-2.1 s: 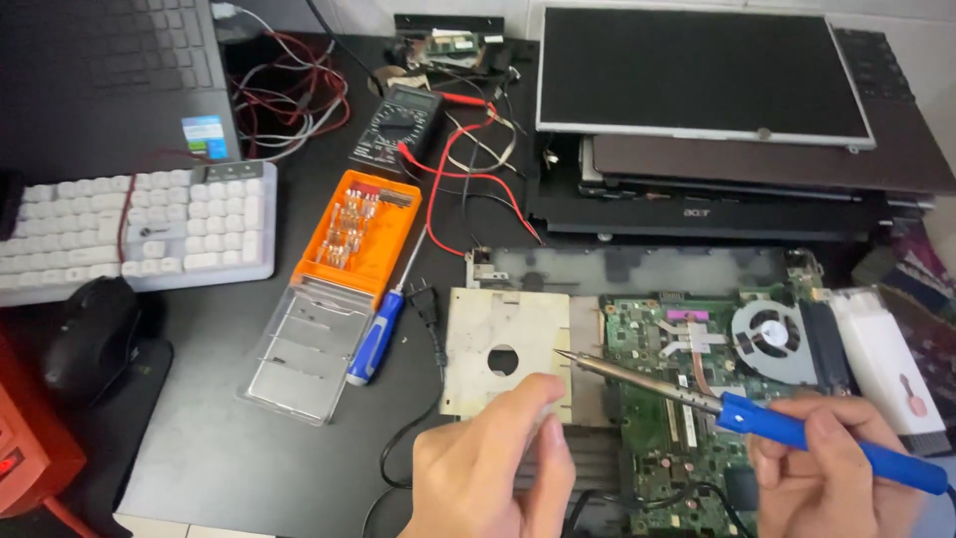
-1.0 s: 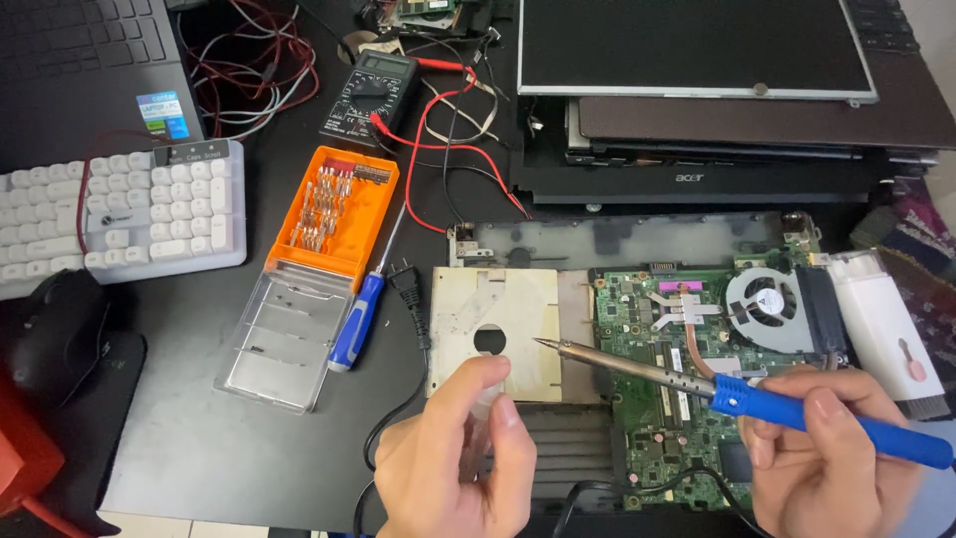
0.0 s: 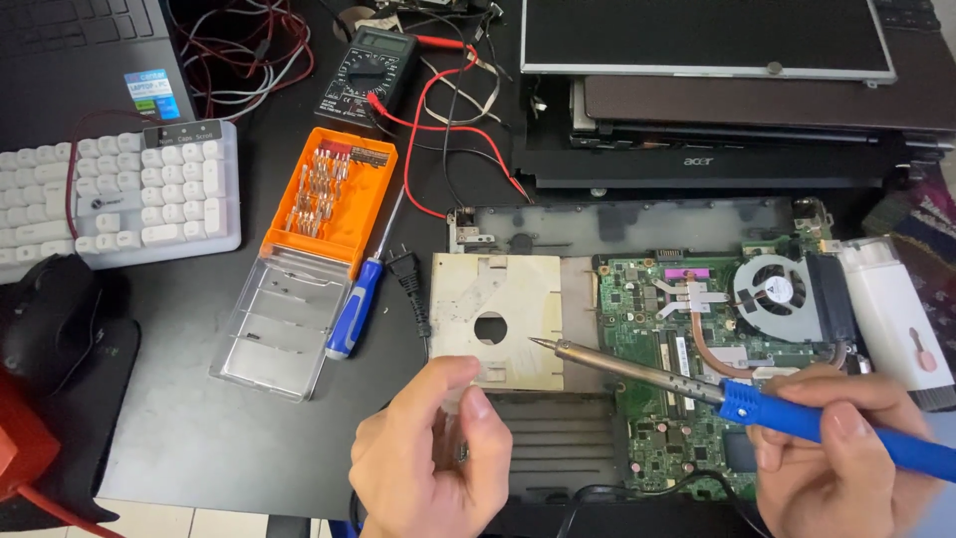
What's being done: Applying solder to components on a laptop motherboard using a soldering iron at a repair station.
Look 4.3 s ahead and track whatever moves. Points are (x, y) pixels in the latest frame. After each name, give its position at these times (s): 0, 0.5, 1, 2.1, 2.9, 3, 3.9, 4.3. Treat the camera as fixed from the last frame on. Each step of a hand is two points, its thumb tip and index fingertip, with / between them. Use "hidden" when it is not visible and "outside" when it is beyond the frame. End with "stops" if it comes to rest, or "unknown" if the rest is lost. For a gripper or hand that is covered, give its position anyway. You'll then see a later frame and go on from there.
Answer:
blue-handled soldering iron: (739, 403) (744, 406) (728, 413) (652, 417) (638, 421) (639, 422) (643, 421) (655, 419)
small clear spray bottle: (448, 433) (428, 423) (424, 420) (422, 422) (424, 403) (419, 399) (401, 405) (403, 403)
left hand: (472, 394)/(466, 370) (453, 385)/(445, 357) (453, 389)/(440, 355) (448, 388)/(436, 354) (450, 369)/(440, 334) (443, 362)/(436, 333) (425, 366)/(415, 339) (431, 367)/(426, 344)
right hand: (829, 401)/(790, 400) (831, 404)/(794, 404) (817, 424)/(782, 413) (695, 472)/(684, 430) (675, 476)/(660, 445) (674, 476)/(659, 446) (683, 472)/(667, 446) (699, 487)/(685, 439)

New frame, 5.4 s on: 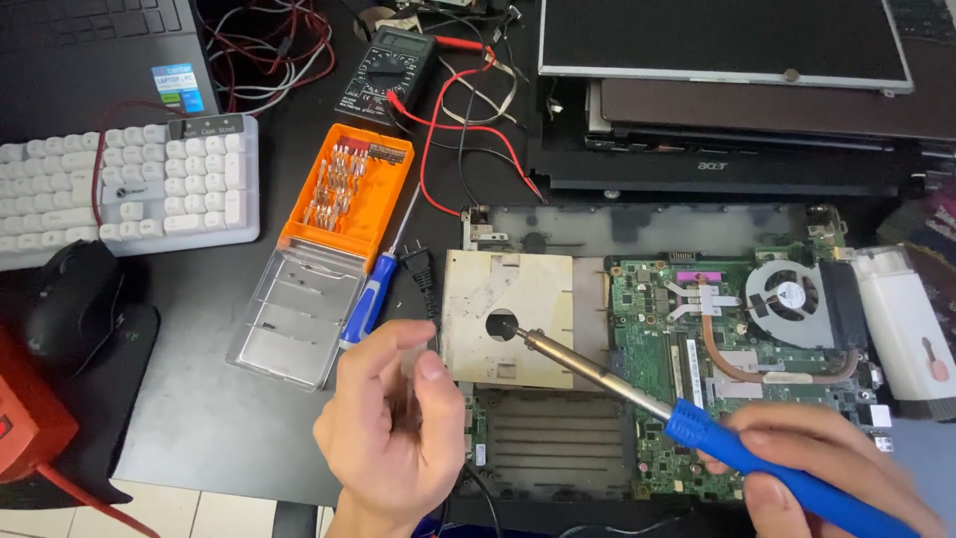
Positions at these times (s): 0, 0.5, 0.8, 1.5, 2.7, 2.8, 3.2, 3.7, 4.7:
blue-handled soldering iron: (689, 424) (724, 419) (751, 398) (748, 400) (751, 408) stops
small clear spray bottle: (403, 395) (402, 399) (406, 398) (404, 408) (406, 409) (400, 407) (391, 380) (401, 370) (405, 391)
left hand: (428, 358)/(424, 332) (428, 369)/(413, 333) (433, 374)/(416, 338) (428, 379)/(410, 347) (427, 382)/(420, 350) (422, 381)/(416, 352) (398, 365)/(405, 338) (408, 361)/(416, 334) (422, 376)/(421, 344)
right hand: (743, 468)/(730, 429) (804, 451)/(774, 418) (857, 406)/(808, 393) (855, 404)/(804, 394) (851, 412)/(803, 395) (851, 415)/(803, 397) (855, 412)/(802, 400) stops

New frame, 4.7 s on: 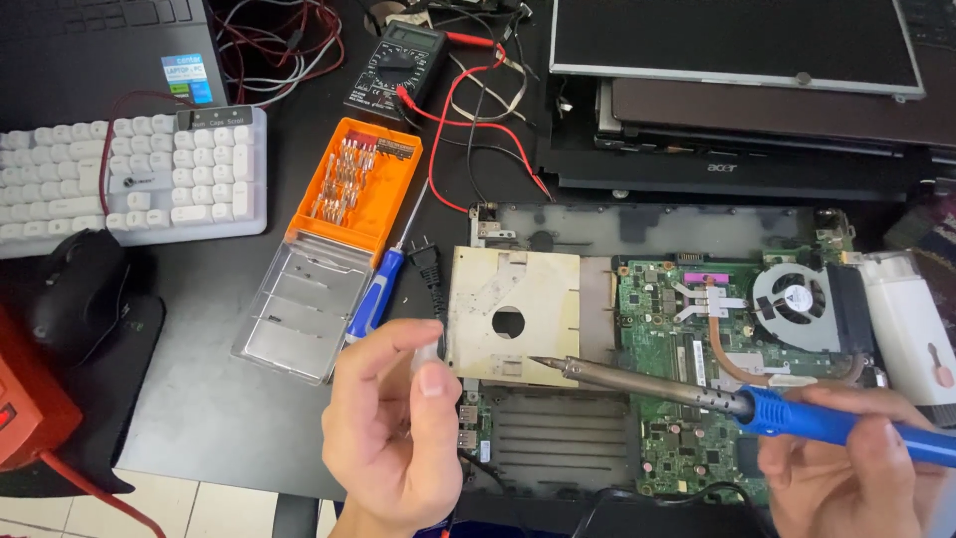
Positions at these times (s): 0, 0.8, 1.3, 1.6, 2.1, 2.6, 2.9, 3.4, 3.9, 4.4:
small clear spray bottle: (415, 386) (421, 388) (469, 418) (474, 416) (462, 418) (452, 416) (445, 415) (441, 422) (443, 409) (445, 409)
left hand: (433, 371)/(432, 339) (443, 369)/(442, 339) (490, 390)/(492, 363) (490, 384)/(499, 356) (482, 388)/(487, 353) (470, 384)/(477, 349) (466, 387)/(470, 347) (466, 391)/(470, 358) (468, 384)/(473, 351) (471, 381)/(481, 345)

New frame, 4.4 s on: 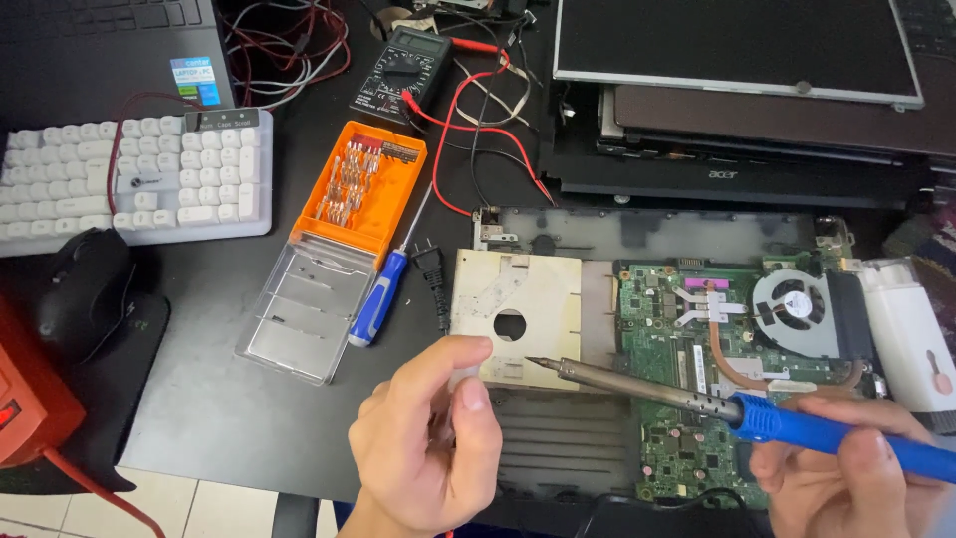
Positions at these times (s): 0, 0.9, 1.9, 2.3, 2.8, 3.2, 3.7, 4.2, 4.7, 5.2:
small clear spray bottle: (447, 409) (437, 403) (448, 403) (454, 407) (425, 368) (459, 406) (452, 390) (455, 391) (456, 387) (456, 394)
left hand: (473, 382)/(483, 347) (463, 373)/(464, 341) (472, 373)/(476, 343) (476, 379)/(480, 349) (408, 356)/(430, 306) (487, 382)/(492, 339) (476, 358)/(486, 335) (479, 359)/(490, 337) (481, 356)/(489, 331) (479, 358)/(490, 341)
right hand: (858, 424)/(809, 409) (817, 441)/(805, 410) (816, 450)/(815, 425) (825, 452)/(824, 429) (824, 447)/(826, 422) (830, 444)/(833, 422) (823, 450)/(820, 427) (818, 448)/(812, 420) stops

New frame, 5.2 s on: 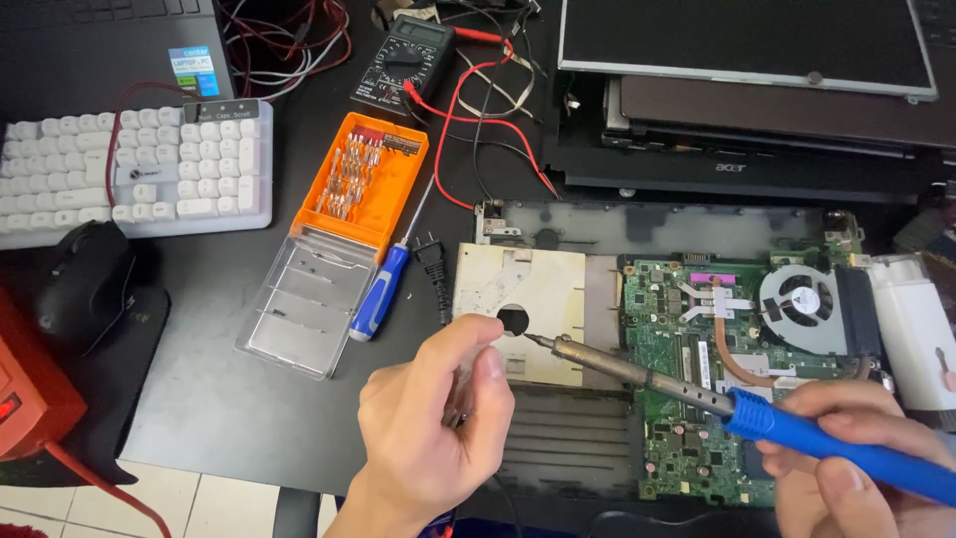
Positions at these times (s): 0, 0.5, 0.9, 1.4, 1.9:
blue-handled soldering iron: (748, 415) (754, 390) (756, 402) (798, 423) (746, 494)
small clear spray bottle: (460, 392) (438, 382) (370, 341) (358, 367) (354, 366)
left hand: (484, 355)/(495, 338) (464, 353)/(469, 323) (394, 323)/(387, 297) (380, 348)/(380, 323) (373, 347)/(377, 325)
right hand: (829, 444)/(824, 420) (845, 390)/(817, 387) (854, 384)/(824, 406) (908, 405)/(871, 425) outside/(787, 525)

